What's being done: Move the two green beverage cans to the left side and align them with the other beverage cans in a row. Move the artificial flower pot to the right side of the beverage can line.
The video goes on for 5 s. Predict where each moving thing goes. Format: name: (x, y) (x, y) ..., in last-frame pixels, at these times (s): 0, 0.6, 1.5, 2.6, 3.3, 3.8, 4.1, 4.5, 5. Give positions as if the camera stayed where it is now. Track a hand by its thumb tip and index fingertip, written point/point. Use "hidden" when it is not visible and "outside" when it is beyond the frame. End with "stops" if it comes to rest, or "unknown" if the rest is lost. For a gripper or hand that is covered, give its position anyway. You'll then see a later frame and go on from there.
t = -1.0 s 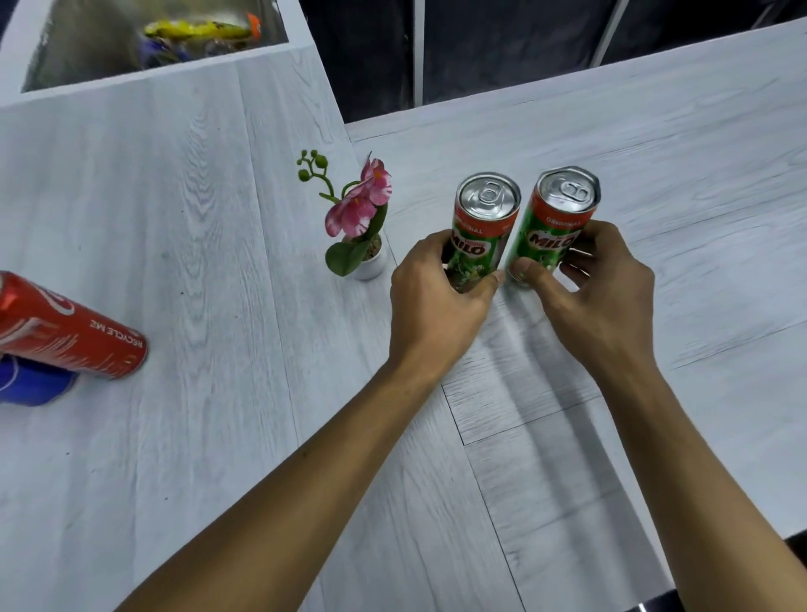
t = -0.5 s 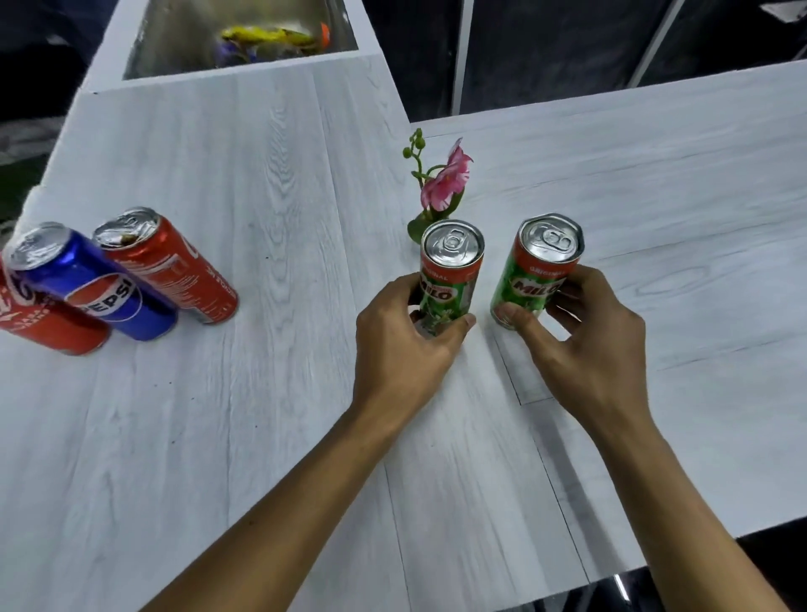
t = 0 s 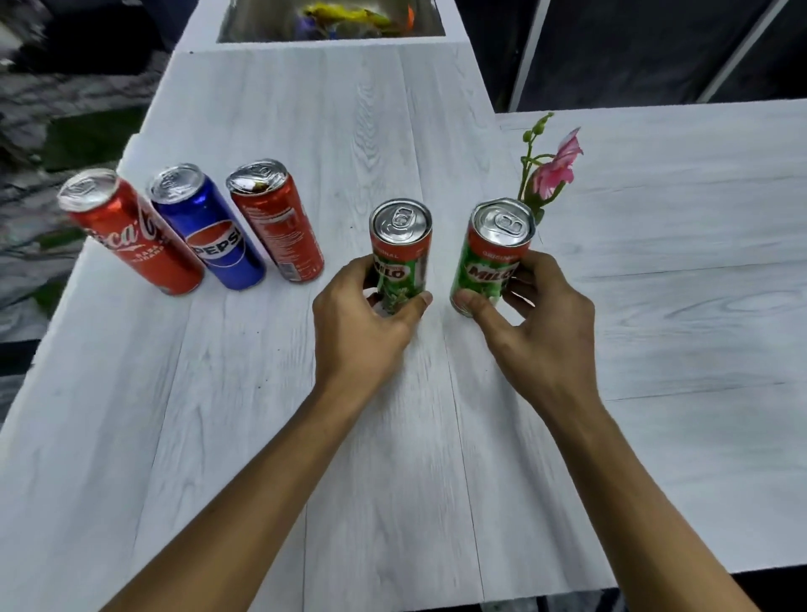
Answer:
green Milo can: (401, 256) (356, 218) stops
green Milo can: (490, 256) (427, 210) (418, 211) (413, 216) stops
left hand: (429, 290)/(389, 255) (385, 244)/(345, 220) (380, 243)/(337, 215) (383, 266)/(326, 235) (468, 332)/(451, 284) (537, 339)/(518, 282) (544, 341)/(524, 282) (540, 354)/(523, 299) (538, 353)/(521, 300)
right hand: (462, 291)/(505, 246) (402, 238)/(442, 209) (397, 236)/(433, 207) (402, 249)/(449, 216) (491, 335)/(513, 291) (543, 294)/(571, 249) (542, 272)/(568, 232) (530, 243)/(556, 210) (511, 229)/(526, 211)

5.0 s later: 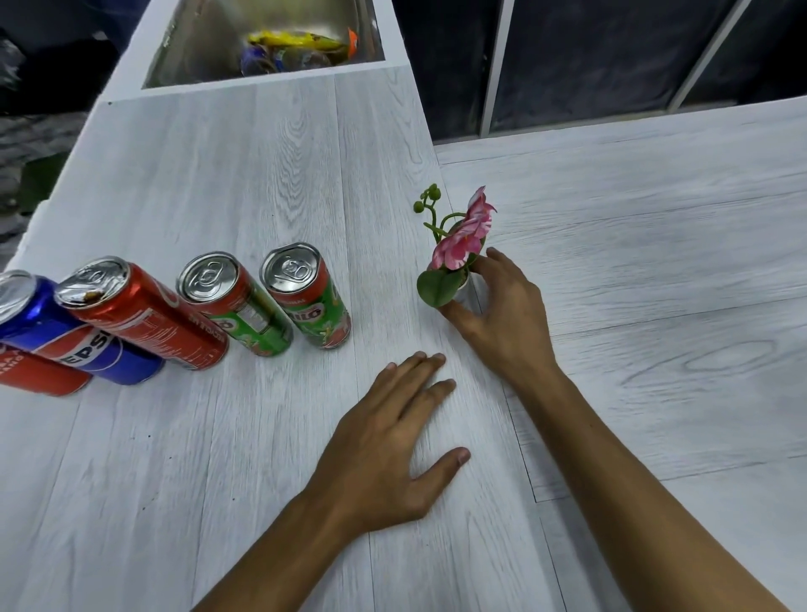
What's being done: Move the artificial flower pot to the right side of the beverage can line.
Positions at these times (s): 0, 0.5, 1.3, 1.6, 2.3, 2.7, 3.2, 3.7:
pink artificial flower in white pot: (454, 254) (483, 264) (468, 337) (409, 363) (206, 428) (112, 428) (94, 416) (118, 414)
left hand: (465, 448)/(449, 378) (468, 451)/(453, 379) (412, 512)/(402, 419) (347, 528)/(342, 430) (150, 581)/(165, 468) (71, 603)/(96, 490) (85, 609)/(109, 496) (82, 609)/(109, 495)
right hand: (434, 296)/(455, 268) (460, 303)/(480, 282) (445, 372)/(471, 343) (392, 398)/(420, 361) (217, 459)/(254, 410) (132, 457)/(174, 397) (116, 445)/(163, 398) (138, 442)/(184, 398)

